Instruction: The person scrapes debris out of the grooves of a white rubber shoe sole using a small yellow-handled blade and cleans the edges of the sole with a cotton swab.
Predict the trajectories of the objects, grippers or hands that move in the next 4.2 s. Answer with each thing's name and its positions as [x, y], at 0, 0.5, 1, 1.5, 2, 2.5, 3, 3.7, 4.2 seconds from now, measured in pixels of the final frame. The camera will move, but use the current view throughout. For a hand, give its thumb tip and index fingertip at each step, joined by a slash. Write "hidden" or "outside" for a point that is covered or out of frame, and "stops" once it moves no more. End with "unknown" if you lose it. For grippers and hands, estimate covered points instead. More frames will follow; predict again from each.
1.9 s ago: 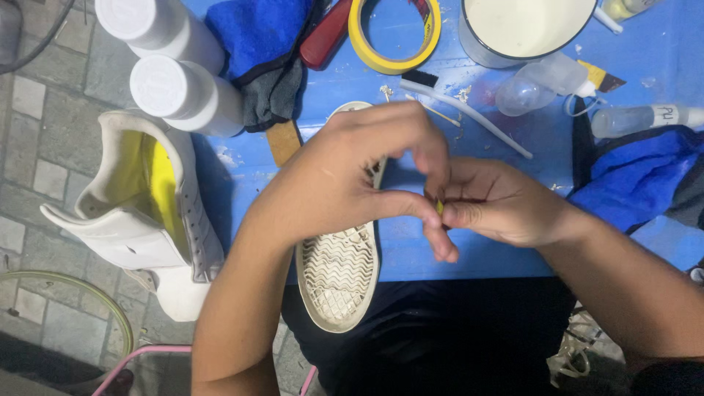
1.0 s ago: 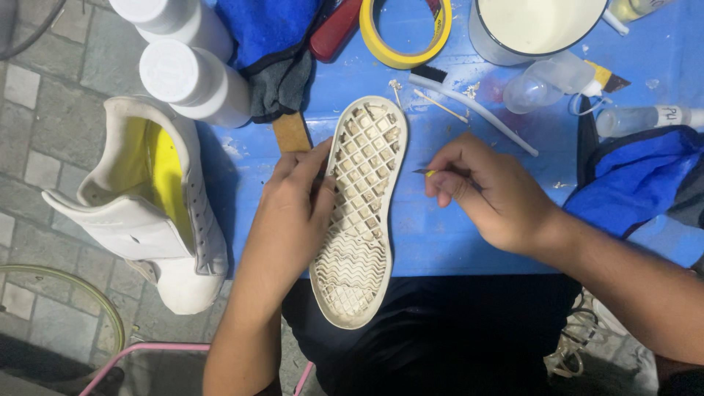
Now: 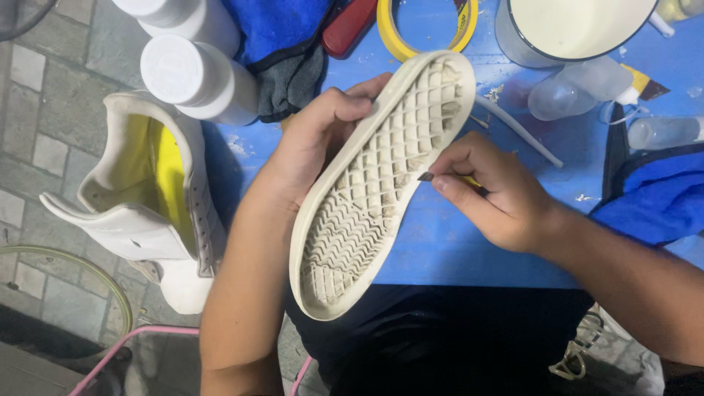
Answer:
white rubber shoe sole: [376, 185] [389, 172] [387, 154] [382, 148] [379, 146] [379, 145] [380, 145] [384, 151] [381, 151]
small yellow-handled blade: [449, 179] [447, 175] [418, 181] hidden hidden hidden hidden [426, 199] hidden
left hand: [362, 105]/[418, 81] [401, 140]/[419, 90] [378, 115]/[400, 70] [365, 109]/[379, 65] [357, 108]/[375, 65] [361, 106]/[374, 63] [364, 107]/[372, 58] [366, 114]/[378, 65] [369, 111]/[379, 70]
right hand: [439, 186]/[439, 172] [434, 188]/[435, 172] [426, 189]/[425, 179] [430, 203]/[419, 192] [435, 197]/[416, 188] [443, 196]/[412, 183] [438, 192]/[413, 178] [437, 204]/[418, 188] [443, 198]/[414, 188]

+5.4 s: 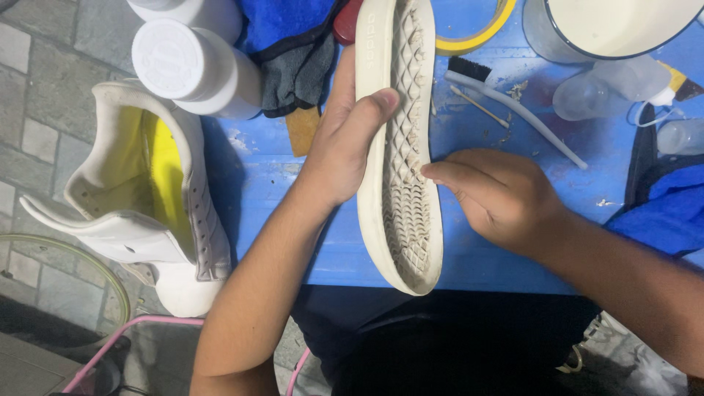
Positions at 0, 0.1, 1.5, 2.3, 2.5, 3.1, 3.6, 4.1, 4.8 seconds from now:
left hand: [387, 96]/[392, 41] [387, 95]/[392, 40] [398, 101]/[402, 49] [395, 103]/[402, 49] [393, 105]/[402, 43] [400, 98]/[403, 47] [399, 98]/[404, 51] [398, 99]/[406, 51] [390, 102]/[401, 54]
right hand: [453, 180]/[428, 168] [445, 179]/[430, 165] [468, 199]/[432, 179] [459, 177]/[446, 162] [461, 181]/[453, 162] [473, 202]/[433, 177] [458, 204]/[431, 186] [440, 187]/[427, 177] [459, 201]/[450, 185]

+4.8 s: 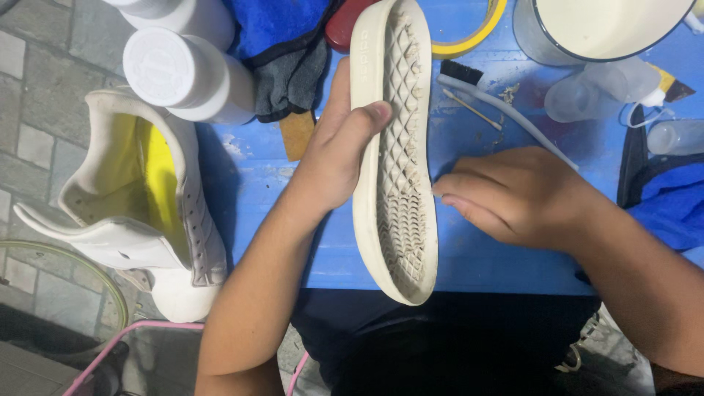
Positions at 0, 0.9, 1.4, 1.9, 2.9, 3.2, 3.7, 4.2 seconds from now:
white rubber shoe sole: [395, 151] [385, 154] [382, 154] [380, 152] [384, 153] stops
left hand: [380, 108]/[391, 60] [368, 113]/[382, 57] [367, 109]/[378, 53] [363, 109]/[376, 61] [368, 111]/[377, 61] stops
right hand: [450, 204]/[441, 189] [438, 208]/[430, 193] [440, 204]/[421, 196] [437, 196]/[419, 188] [439, 203]/[423, 189] [440, 196]/[420, 188] [435, 190]/[415, 181] [437, 201]/[427, 184]

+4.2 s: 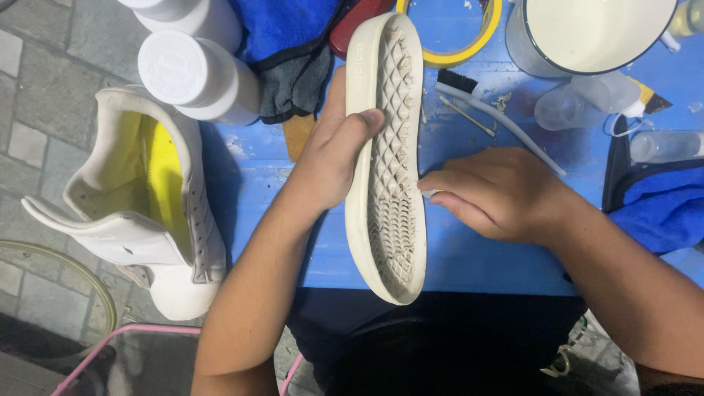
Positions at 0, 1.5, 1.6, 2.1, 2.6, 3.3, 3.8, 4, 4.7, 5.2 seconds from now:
small yellow-handled blade: [431, 192] [428, 192] [427, 192] [435, 180] [442, 168] [451, 172] [458, 175] [461, 176] [446, 171] hidden
right hand: [436, 202]/[426, 186] [434, 200]/[425, 184] [433, 199]/[424, 183] [435, 176]/[424, 161] [449, 177]/[431, 157] [445, 170]/[447, 158] [439, 183]/[443, 172] [434, 189]/[448, 163] [433, 181]/[427, 169] [422, 179]/[423, 174]

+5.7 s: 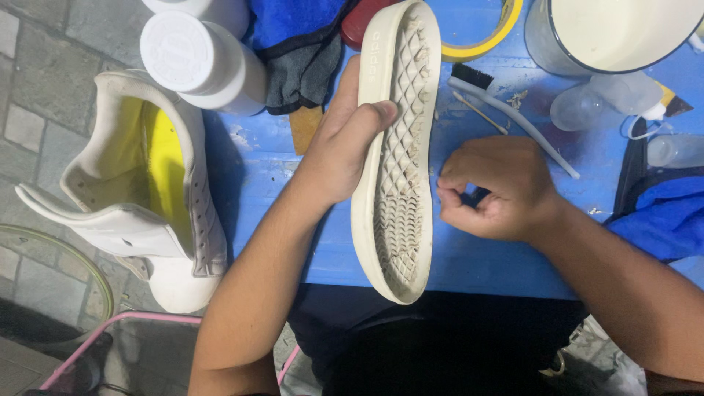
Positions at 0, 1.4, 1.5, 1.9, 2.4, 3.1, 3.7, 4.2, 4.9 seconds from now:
white rubber shoe sole: [397, 151] [400, 149] [400, 149] [398, 153] [399, 150] [401, 153] [400, 149] [401, 145] [396, 136]
left hand: [386, 111]/[399, 67] [390, 109]/[400, 67] [390, 109]/[400, 67] [390, 111]/[398, 69] [389, 110]/[399, 66] [394, 114]/[401, 66] [388, 107]/[399, 63] [388, 105]/[396, 60] [374, 107]/[375, 43]
right hand: [442, 190]/[451, 187] [433, 177]/[439, 177] [431, 176]/[440, 177] [437, 189]/[447, 191] [441, 174]/[437, 174] [431, 186]/[442, 188] [459, 201]/[469, 194] [436, 184]/[439, 180] [461, 186]/[476, 162]

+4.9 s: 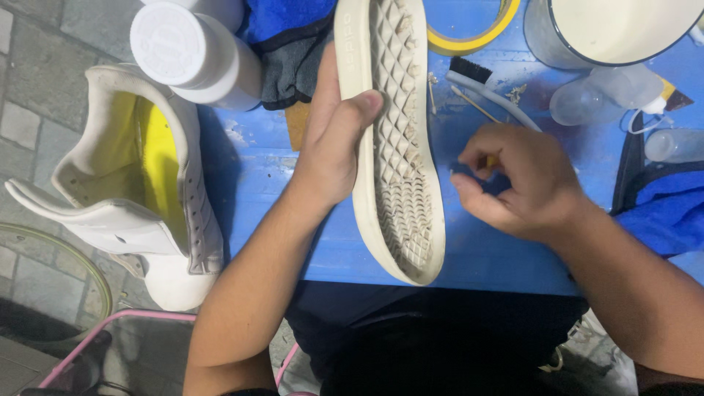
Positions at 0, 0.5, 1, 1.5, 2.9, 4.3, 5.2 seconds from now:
white rubber shoe sole: [392, 132] [369, 117] [373, 113] [375, 113] [380, 116] [381, 118] [388, 123]
small yellow-handled blade: [489, 162] [472, 172] [453, 182] [484, 169] hidden [464, 180] hidden
left hand: [369, 102]/[370, 37] [339, 90]/[311, 18] [346, 78]/[321, 27] [351, 80]/[323, 26] [359, 86]/[324, 28] [358, 83]/[328, 27] [366, 87]/[338, 33]
right hand: [458, 182]/[473, 158] [468, 183]/[456, 169] [466, 193]/[453, 175] [463, 189]/[445, 173] [465, 158]/[459, 139] [463, 184]/[451, 173] [455, 180]/[449, 173]

